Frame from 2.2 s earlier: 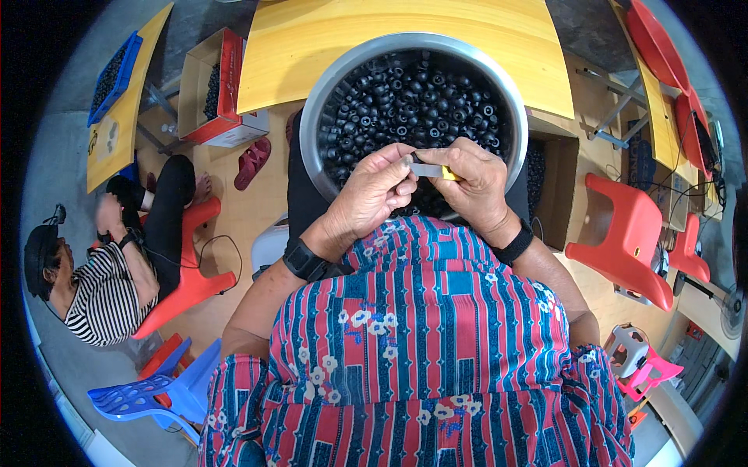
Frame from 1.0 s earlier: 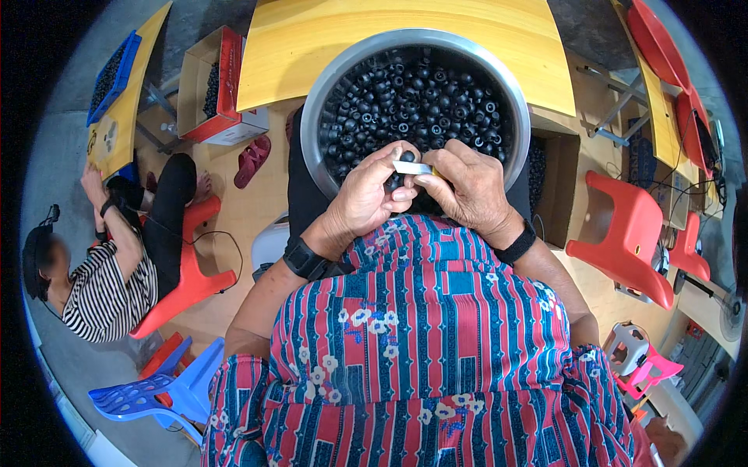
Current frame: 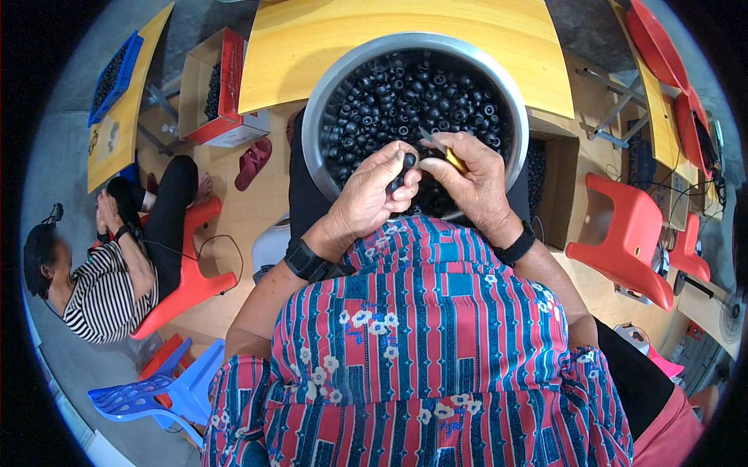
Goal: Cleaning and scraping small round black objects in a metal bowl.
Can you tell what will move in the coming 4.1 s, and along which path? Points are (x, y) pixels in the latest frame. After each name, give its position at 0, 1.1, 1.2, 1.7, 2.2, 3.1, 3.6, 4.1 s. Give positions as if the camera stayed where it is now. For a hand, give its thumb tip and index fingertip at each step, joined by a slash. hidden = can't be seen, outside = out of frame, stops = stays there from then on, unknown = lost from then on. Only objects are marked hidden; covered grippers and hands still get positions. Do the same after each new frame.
yellow-handled utility knife: (448, 154) (453, 164) (450, 164) (444, 164) (459, 153) (447, 158) (431, 166) (430, 162)
small round black cap: (409, 160) (379, 149) (376, 141) hidden hidden hidden hidden hidden
small round black cap: hidden hidden hidden hidden (425, 154) (425, 157) (409, 149) (412, 150)
left hand: (398, 148)/(414, 162) (375, 123)/(391, 128) (379, 114)/(396, 115) (394, 104)/(398, 90) (415, 156)/(418, 147) (412, 152)/(426, 158) (396, 143)/(412, 153) (401, 155)/(414, 156)
right hand: (426, 163)/(430, 145) (428, 167)/(440, 162) (426, 167)/(438, 162) (423, 167)/(432, 160) (433, 152)/(435, 138) (423, 167)/(429, 147) (420, 175)/(428, 160) (419, 173)/(428, 158)

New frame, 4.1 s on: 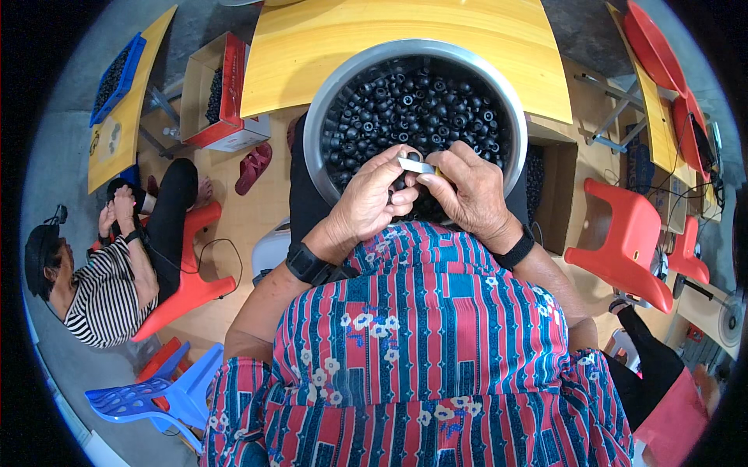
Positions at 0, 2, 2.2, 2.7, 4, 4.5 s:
yellow-handled utility knife: (431, 169) (423, 174) (415, 174) hidden (472, 148) (464, 151)
small round black cap: (414, 158) (404, 160) (396, 160) (476, 142) hidden hidden
left hand: (402, 162)/(415, 163) (400, 157)/(412, 154) (389, 152)/(401, 154) (471, 128)/(480, 146) (397, 127)/(409, 93) (390, 117)/(398, 98)
right hand: (421, 180)/(429, 165) (424, 172)/(414, 147) (421, 176)/(410, 142) (422, 145)/(426, 114) (453, 149)/(454, 128) (446, 151)/(444, 132)

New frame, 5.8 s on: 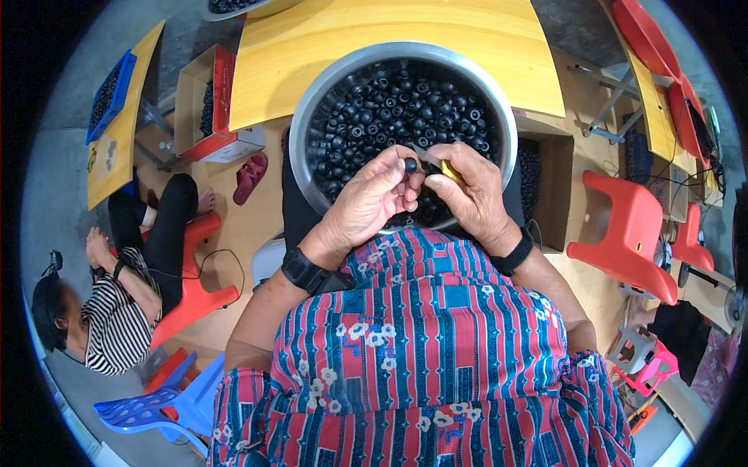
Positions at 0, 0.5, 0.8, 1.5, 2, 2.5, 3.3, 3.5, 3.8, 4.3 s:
yellow-handled utility knife: (442, 166) (424, 179) (426, 179) (428, 151) (436, 170) (425, 187) (431, 182) (428, 184) (430, 183) (433, 149)
left hand: (395, 163)/(417, 160) (400, 168)/(416, 169) (402, 169)/(417, 171) (399, 167)/(415, 174) (393, 162)/(410, 162) (392, 167)/(404, 159) (398, 166)/(415, 169) (399, 168)/(415, 171) stops
right hand: (427, 179)/(428, 160) (419, 190)/(426, 176) (418, 190)/(428, 177) (432, 160)/(438, 165) (418, 177)/(414, 150) (423, 192)/(408, 162) (426, 190)/(431, 179) (422, 195)/(428, 181) (424, 191)/(429, 178) (438, 161)/(441, 160)

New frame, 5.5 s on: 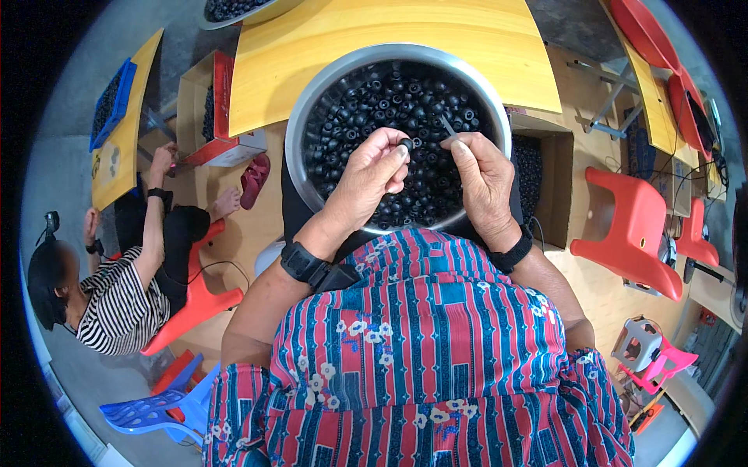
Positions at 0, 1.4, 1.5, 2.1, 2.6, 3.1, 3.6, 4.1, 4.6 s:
yellow-handled utility knife: (450, 130) (445, 162) (444, 163) (433, 167) (435, 159) (414, 175) (416, 172) (416, 141) (421, 169)
small round black cap: hidden (413, 157) (413, 157) (406, 171) (395, 161) (393, 162) (394, 162) (387, 163) (393, 163)
left hand: (400, 146)/(411, 148) (415, 166)/(413, 146) (416, 167)/(414, 150) (393, 163)/(413, 169) (386, 158)/(405, 162) (385, 158)/(403, 167) (387, 161)/(404, 168) (381, 158)/(397, 171) (384, 159)/(399, 160)
right hand: (453, 146)/(449, 145) (423, 168)/(427, 159) (422, 171)/(426, 162) (411, 183)/(410, 154) (415, 171)/(418, 153) (409, 183)/(414, 170) (409, 181)/(415, 172) (419, 157)/(422, 152) (404, 177)/(396, 148)

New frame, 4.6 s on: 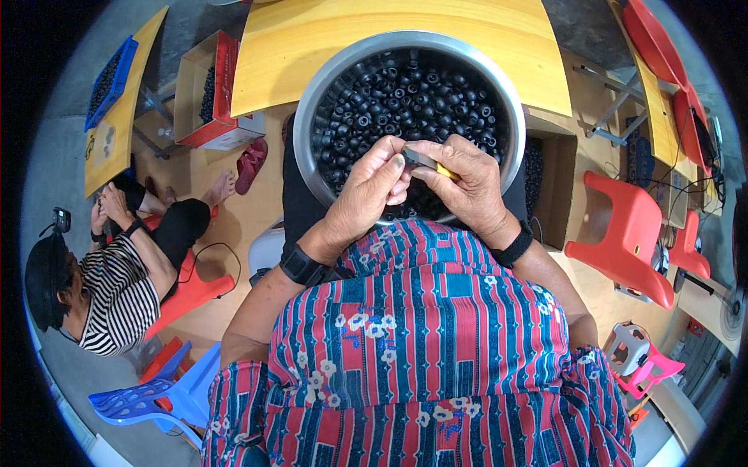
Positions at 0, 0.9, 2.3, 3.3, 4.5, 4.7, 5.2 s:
yellow-handled utility knife: (436, 167) (459, 153) (436, 137) (430, 174) (463, 145) (463, 146) (440, 160)
small round black cap: hidden hidden hidden hidden hidden (424, 122) (414, 158)
left hand: (399, 154)/(414, 156) (400, 141)/(417, 150) (395, 148)/(409, 163) (395, 151)/(410, 151) (419, 123)/(416, 108) (420, 131)/(420, 118) (415, 160)/(413, 157)
right hand: (418, 173)/(413, 144) (435, 157)/(440, 137) (438, 150)/(440, 146) (421, 179)/(409, 149) (443, 150)/(449, 122) (444, 149)/(449, 123) (420, 169)/(418, 143)

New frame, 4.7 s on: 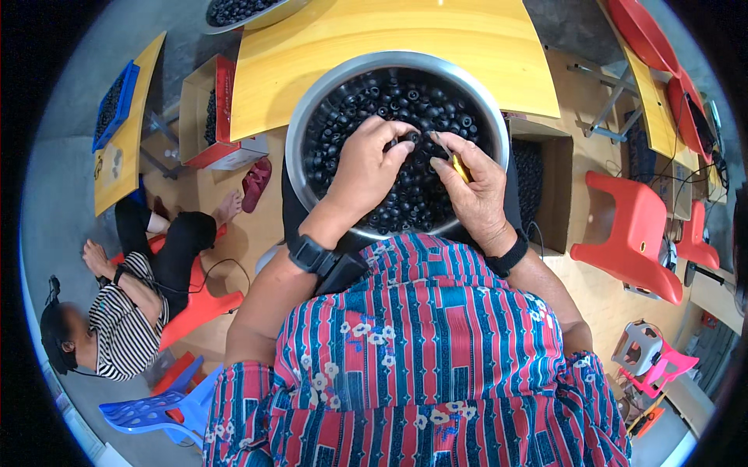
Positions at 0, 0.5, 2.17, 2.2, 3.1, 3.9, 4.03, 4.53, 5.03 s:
yellow-handled utility knife: (452, 159) (430, 175) (418, 186) (418, 187) (407, 180) (420, 189) (419, 193) stops
small round black cap: (413, 138) (403, 175) (394, 176) (394, 176) (390, 178) (390, 175) (390, 174) (392, 179) (395, 186)
left hand: (409, 147)/(408, 133) (403, 177)/(402, 173) (386, 176)/(400, 177) (386, 176)/(400, 177) (386, 179)/(397, 181) (384, 176)/(393, 172) (382, 173)/(394, 171) (385, 179)/(395, 178) (390, 189)/(399, 185)
right hand: (433, 164)/(436, 137) (410, 186)/(406, 160) (412, 196)/(413, 182) (412, 197)/(414, 183) (413, 187)/(416, 178) (412, 197)/(396, 168) (412, 198)/(394, 169) (409, 206)/(411, 186) (409, 209)/(411, 189)

